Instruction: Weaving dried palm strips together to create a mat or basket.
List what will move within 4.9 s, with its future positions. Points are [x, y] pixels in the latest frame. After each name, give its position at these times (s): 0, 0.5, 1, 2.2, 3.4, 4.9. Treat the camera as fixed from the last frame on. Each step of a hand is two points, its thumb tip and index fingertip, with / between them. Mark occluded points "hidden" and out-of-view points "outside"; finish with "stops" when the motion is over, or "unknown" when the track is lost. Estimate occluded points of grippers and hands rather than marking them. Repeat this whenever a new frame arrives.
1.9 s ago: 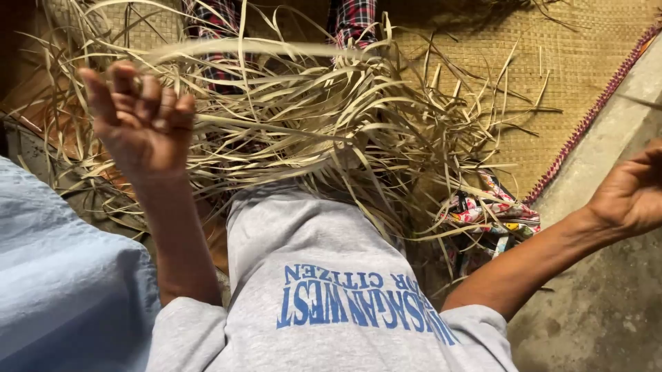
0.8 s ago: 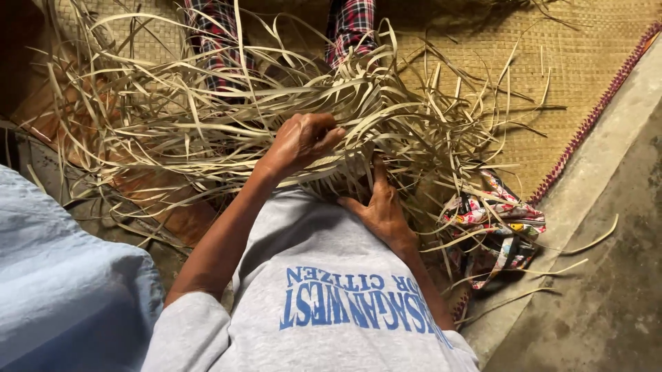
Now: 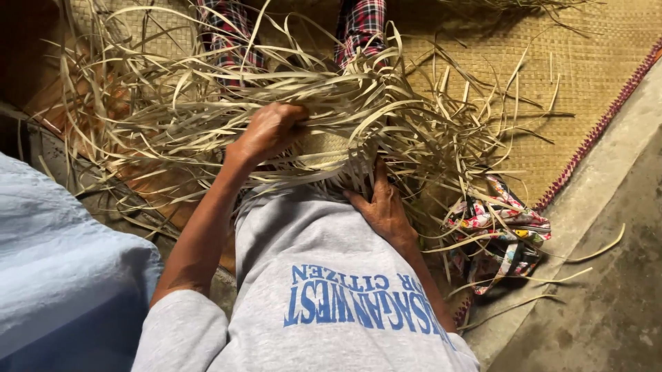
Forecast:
left hand: [310, 131]/[307, 126] [348, 144]/[335, 146] [344, 152]/[337, 153] [355, 160]/[351, 161] [349, 163]/[355, 162] [350, 157]/[351, 162]
right hand: [340, 193]/[373, 156] [338, 192]/[369, 151] [334, 185]/[368, 151] [356, 143]/[359, 138] [360, 206]/[358, 207] [360, 182]/[357, 182]

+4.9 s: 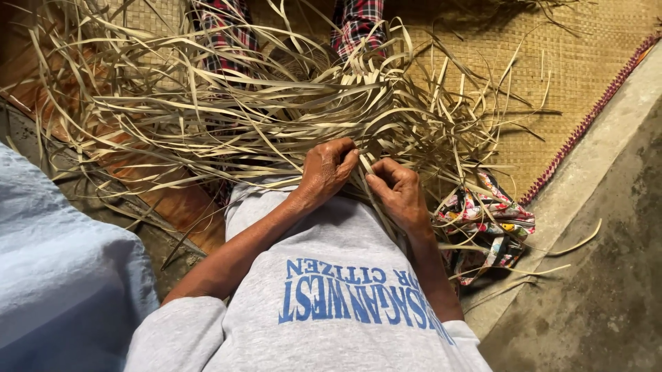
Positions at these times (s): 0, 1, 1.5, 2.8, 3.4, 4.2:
left hand: [356, 151]/[357, 156] [362, 153]/[368, 151] [363, 156]/[370, 152] [367, 154]/[366, 156] [367, 155]/[363, 152] [365, 150]/[362, 149]
right hand: [366, 178]/[364, 177] [369, 138]/[369, 134] [361, 123]/[365, 125] [382, 141]/[375, 142] [390, 140]/[387, 128] [383, 205]/[389, 218]

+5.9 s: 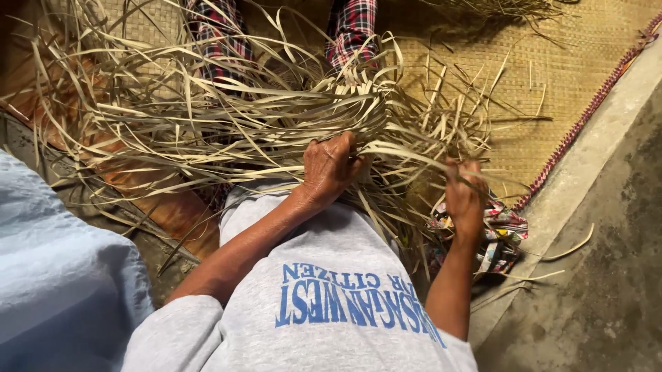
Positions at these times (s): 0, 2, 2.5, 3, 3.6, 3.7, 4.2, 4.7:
partly woven palm basket with loose strips: [339, 130] [332, 132] [341, 129] [322, 141] [324, 130] [324, 131] [313, 125] [319, 133]
left hand: [364, 160]/[354, 151] [362, 142]/[356, 161] [370, 142]/[359, 132] [382, 170]/[372, 172] [357, 130]/[348, 147] [352, 132]/[342, 150] [336, 122]/[336, 143] [93, 128]/[101, 130]
right hand: [446, 169]/[438, 168] outside/[658, 332] unknown

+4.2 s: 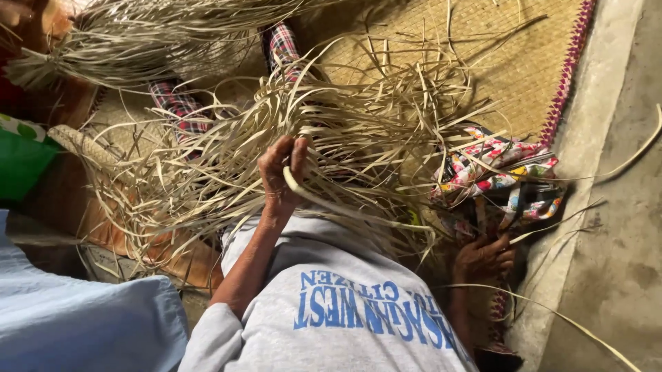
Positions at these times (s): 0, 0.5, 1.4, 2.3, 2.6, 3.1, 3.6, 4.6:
partly woven palm basket with loose strips: [281, 145] [297, 142] hidden [306, 143] [308, 143] [307, 156] [284, 147] [302, 156]
left hand: [305, 139]/[308, 160] [57, 173]/[66, 174] unknown
right hand: [487, 236]/[506, 236] [494, 249]/[511, 253] [486, 239]/[481, 235] [307, 203]/[339, 164] [306, 206]/[336, 171] [412, 105]/[392, 103] outside [251, 137]/[274, 108]

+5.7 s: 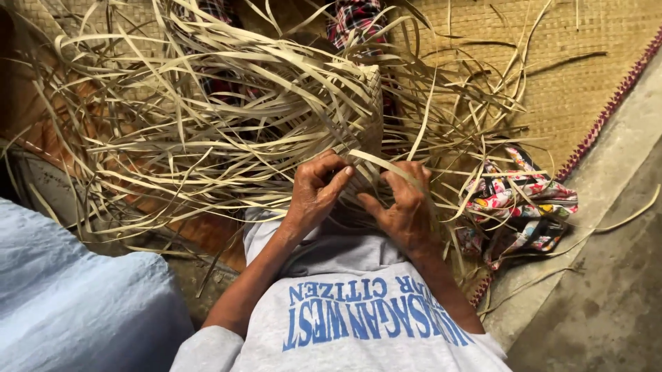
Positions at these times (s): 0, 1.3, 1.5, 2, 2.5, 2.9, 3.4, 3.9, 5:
partly woven palm basket with loose strips: [341, 126] [337, 131] stops
right hand: [356, 195]/[379, 176] [337, 167]/[340, 161] [355, 184]/[347, 176] [365, 221]/[365, 219] [522, 232]/[490, 231] [370, 194]/[379, 197] [373, 194]/[367, 199] [378, 185]/[367, 166] [351, 172]/[348, 174]

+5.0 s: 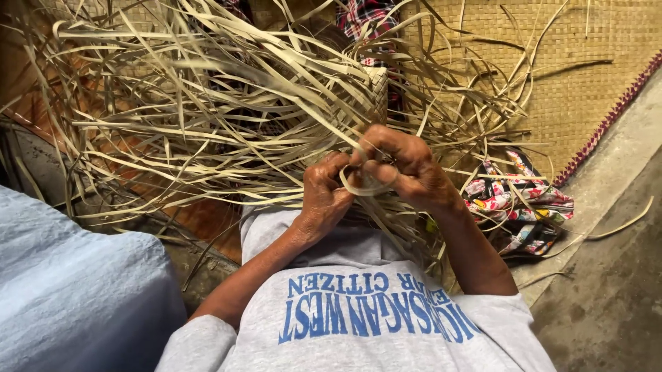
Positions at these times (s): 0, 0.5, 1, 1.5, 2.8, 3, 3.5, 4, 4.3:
partly woven palm basket with loose strips: [349, 128] [349, 128] [348, 126] [347, 127] [346, 126] [346, 125] [346, 128] [347, 127] [339, 138]
left hand: [365, 167]/[361, 173] [356, 165]/[359, 169] [359, 163]/[357, 168] [361, 166]/[358, 171] [369, 157]/[364, 159] [365, 157]/[361, 156] [362, 160]/[357, 162] [359, 150]/[352, 149] [295, 71]/[293, 77]
right hand: [363, 166]/[359, 168] [388, 203]/[383, 193] [410, 180]/[409, 171] [377, 169]/[374, 176] [376, 163]/[380, 163] [408, 182]/[404, 186] [533, 187]/[565, 158] [340, 215]/[387, 151] [341, 215]/[364, 165]

